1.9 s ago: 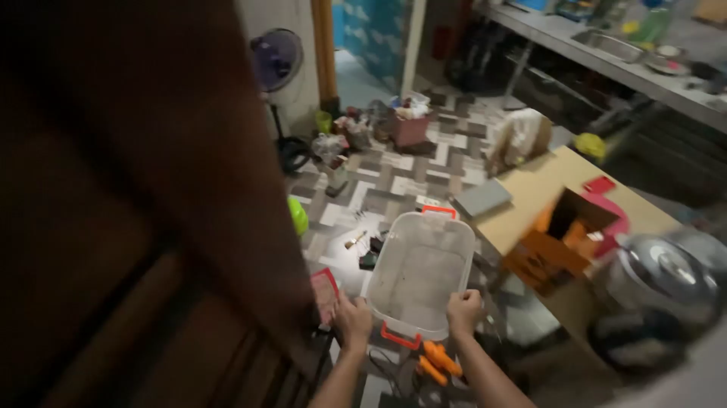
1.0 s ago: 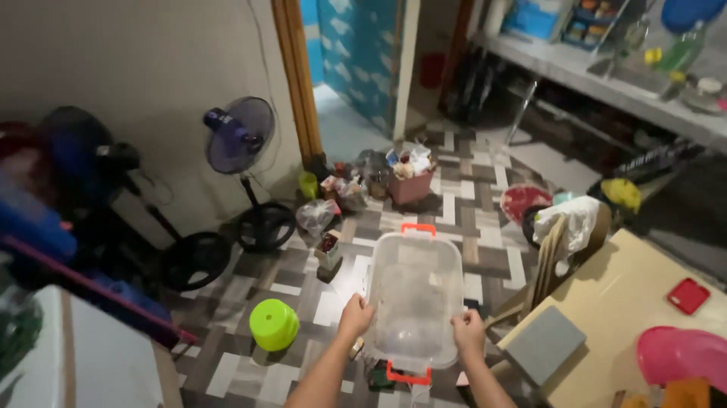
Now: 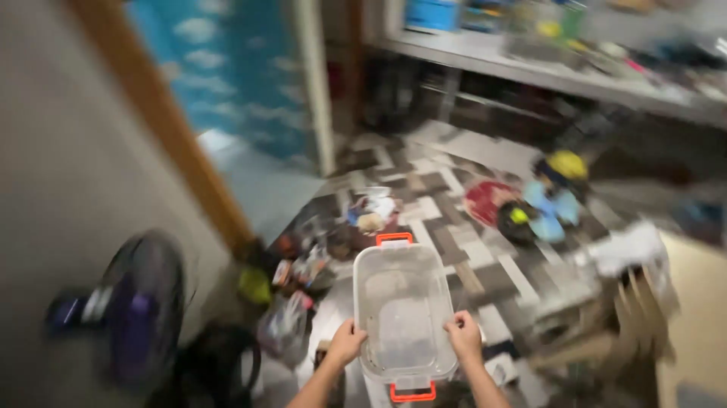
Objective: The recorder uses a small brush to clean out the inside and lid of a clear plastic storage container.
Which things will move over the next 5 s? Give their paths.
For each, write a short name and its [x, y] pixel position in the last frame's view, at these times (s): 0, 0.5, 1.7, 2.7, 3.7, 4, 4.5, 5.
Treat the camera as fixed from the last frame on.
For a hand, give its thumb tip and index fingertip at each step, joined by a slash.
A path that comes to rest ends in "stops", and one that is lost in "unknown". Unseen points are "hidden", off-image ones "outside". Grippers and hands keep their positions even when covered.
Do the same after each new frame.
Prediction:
clear plastic storage container with orange latches: [403, 314] [373, 315] [396, 260] [390, 270] [393, 278] [389, 274] [384, 262] [394, 271]
small paintbrush with yellow and black handle: [395, 362] [395, 362] [429, 404] [333, 261] [333, 238] [329, 237] [324, 252] [347, 223]
left hand: [368, 333]/[366, 327] [337, 326]/[340, 320] [358, 269]/[361, 266] [356, 269]/[355, 271] [354, 269]/[349, 280] [351, 265]/[346, 276] [344, 257]/[345, 268] [353, 270]/[353, 270]
right hand: [445, 323]/[453, 322] [424, 325]/[419, 326] outside [368, 285]/[369, 283] [383, 256]/[378, 260] [375, 258]/[371, 262] [365, 264]/[360, 271] [387, 241]/[391, 236]

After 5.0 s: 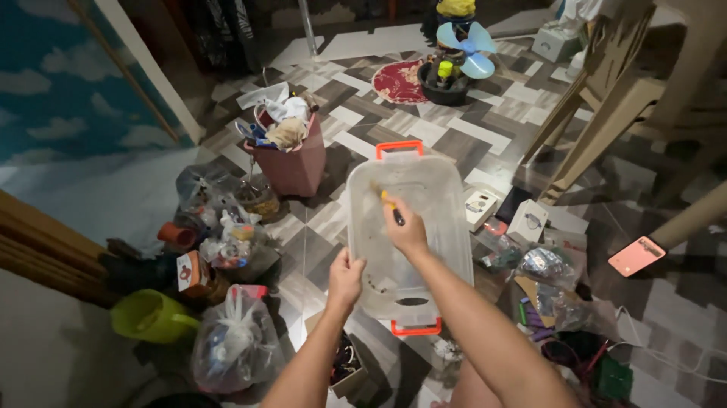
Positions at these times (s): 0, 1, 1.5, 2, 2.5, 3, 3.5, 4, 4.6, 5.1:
clear plastic storage container with orange latches: [409, 238] [417, 252] [412, 257] [414, 261] [411, 262] [398, 261] [399, 260] [412, 261] [397, 251] [402, 257]
small paintbrush with yellow and black handle: [387, 201] [387, 258] [384, 239] [402, 229] [417, 202] [427, 217] [400, 255] [419, 245] [406, 245] [407, 262]
left hand: [361, 259]/[361, 258] [372, 267]/[373, 262] [373, 271]/[372, 270] [379, 276]/[377, 271] [379, 274]/[377, 269] [365, 274]/[365, 267] [368, 274]/[365, 274] [378, 279]/[373, 281] [359, 274]/[358, 276] [368, 279]/[369, 275]
right hand: [386, 207]/[386, 201] [393, 259]/[390, 256] [382, 252]/[378, 243] [405, 234]/[408, 231] [412, 225]/[410, 219] [424, 214]/[423, 210] [404, 257]/[405, 253] [414, 259]/[414, 259] [409, 262]/[403, 253] [403, 270]/[400, 266]

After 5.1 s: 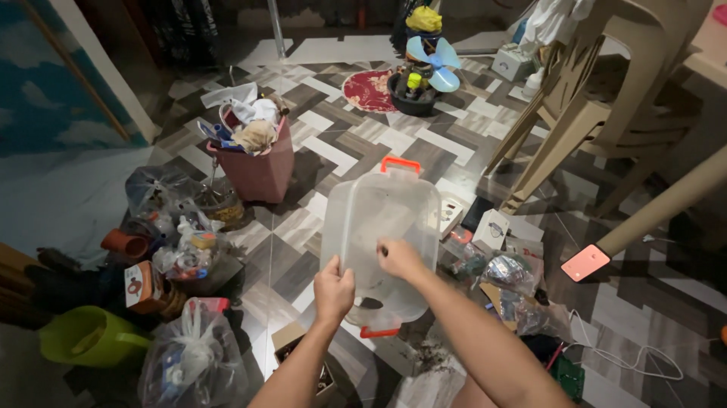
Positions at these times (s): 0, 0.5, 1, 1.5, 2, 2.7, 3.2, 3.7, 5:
clear plastic storage container with orange latches: [382, 246] [410, 242] [543, 304] outside outside outside outside outside hidden
small paintbrush with yellow and black handle: [383, 249] [392, 246] [500, 292] [639, 361] outside outside outside outside hidden
left hand: [348, 269]/[349, 265] [363, 262]/[359, 274] [480, 289]/[465, 299] [647, 342]/[616, 342] outside outside outside outside unknown
right hand: [380, 258]/[377, 254] [395, 241]/[391, 250] [508, 285]/[502, 299] [645, 355]/[642, 358] outside outside outside outside unknown

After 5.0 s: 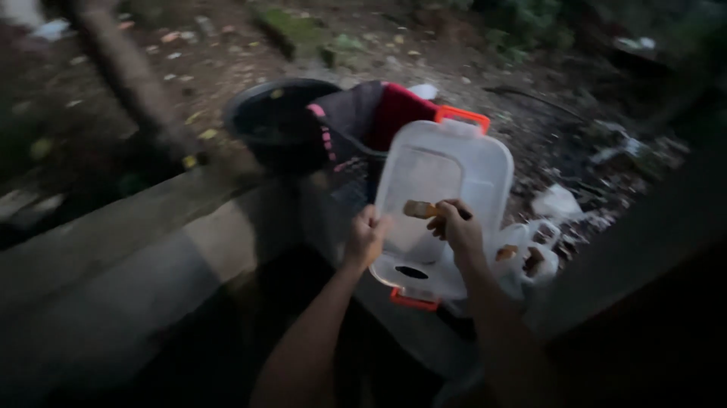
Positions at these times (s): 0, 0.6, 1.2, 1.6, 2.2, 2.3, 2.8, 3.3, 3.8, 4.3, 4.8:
clear plastic storage container with orange latches: [441, 207] [514, 206] [524, 233] [540, 245] [543, 239] [539, 222] [577, 160] [598, 155] [582, 143] [577, 133] [566, 132]
small paintbrush with yellow and black handle: [429, 211] [500, 217] [500, 271] [520, 285] [498, 229] [484, 234] [566, 183] [564, 172] [544, 154] [531, 173] [517, 187]
left hand: [389, 221]/[379, 228] [461, 204]/[449, 211] [479, 219]/[464, 227] [498, 228]/[477, 237] [494, 209]/[484, 221] [491, 200]/[482, 213] [534, 151]/[536, 148] [548, 147]/[547, 146] [541, 152]/[539, 153] stops
right hand: [444, 205]/[436, 208] [518, 220]/[508, 221] [513, 274]/[506, 274] [536, 291]/[527, 290] [503, 222]/[510, 227] [481, 233]/[486, 225] [575, 184]/[567, 182] [567, 159]/[565, 160] [534, 159]/[538, 154] [528, 168]/[531, 163] [511, 188]/[509, 189]

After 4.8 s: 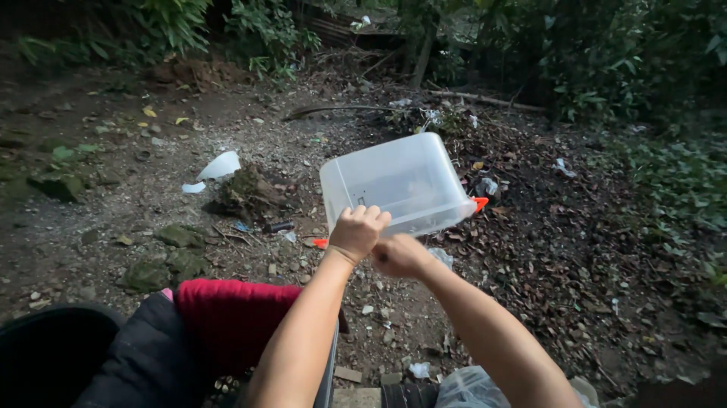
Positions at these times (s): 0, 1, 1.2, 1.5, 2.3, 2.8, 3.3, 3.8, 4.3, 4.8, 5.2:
clear plastic storage container with orange latches: [394, 188] [409, 198] [416, 206] [413, 207] [410, 194] [391, 187] [389, 188] [384, 195] [380, 209] [388, 246] [394, 253]
small paintbrush with yellow and black handle: [382, 256] [379, 224] [394, 224] [398, 232] [385, 207] [386, 244] [411, 229] [436, 215] [431, 216] [413, 193] [407, 187]
left hand: [379, 221]/[379, 222] [362, 214]/[362, 211] [376, 220]/[374, 221] [379, 224]/[378, 227] [385, 233]/[385, 234] [376, 223]/[377, 225] [375, 223]/[376, 225] [369, 221]/[371, 222] [366, 220]/[368, 222] [357, 227]/[357, 223] [358, 234]/[358, 220]
right hand: [377, 262]/[376, 262] [376, 222]/[379, 225] [386, 222]/[395, 224] [400, 232]/[401, 230] [379, 227]/[379, 223] [386, 254]/[390, 255] [398, 245]/[395, 241] [425, 230]/[428, 229] [429, 228]/[431, 231] [415, 213]/[417, 206] [410, 196]/[413, 192]

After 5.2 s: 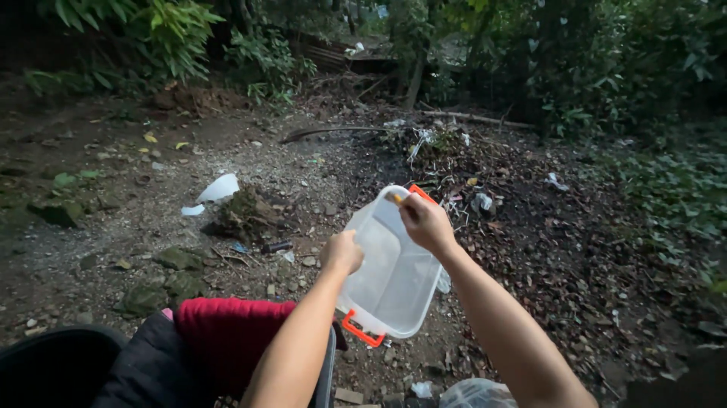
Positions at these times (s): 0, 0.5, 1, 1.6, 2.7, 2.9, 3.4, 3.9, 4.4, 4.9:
clear plastic storage container with orange latches: [390, 264] [393, 262] [391, 264] [403, 267] [416, 243] [414, 239] [413, 240] [419, 242] [424, 224] [416, 222]
small paintbrush with yellow and black handle: [399, 201] [381, 213] [390, 221] [379, 258] [376, 263] [404, 193] [377, 247] [393, 214] [368, 244] [363, 253]
left hand: [355, 247]/[355, 233] [353, 248]/[356, 243] [353, 249]/[350, 249] [364, 249]/[365, 246] [378, 234]/[372, 239] [373, 225]/[358, 241] [365, 219]/[369, 232] [374, 236]/[369, 241] [370, 221]/[358, 237] [368, 223]/[357, 237]
right hand: [402, 208]/[405, 205] [387, 225]/[391, 223] [402, 236]/[393, 226] [387, 258]/[384, 257] [386, 265]/[382, 263] [409, 207]/[407, 208] [398, 238]/[392, 234] [399, 217]/[399, 217] [375, 234]/[375, 238] [375, 247]/[378, 246]

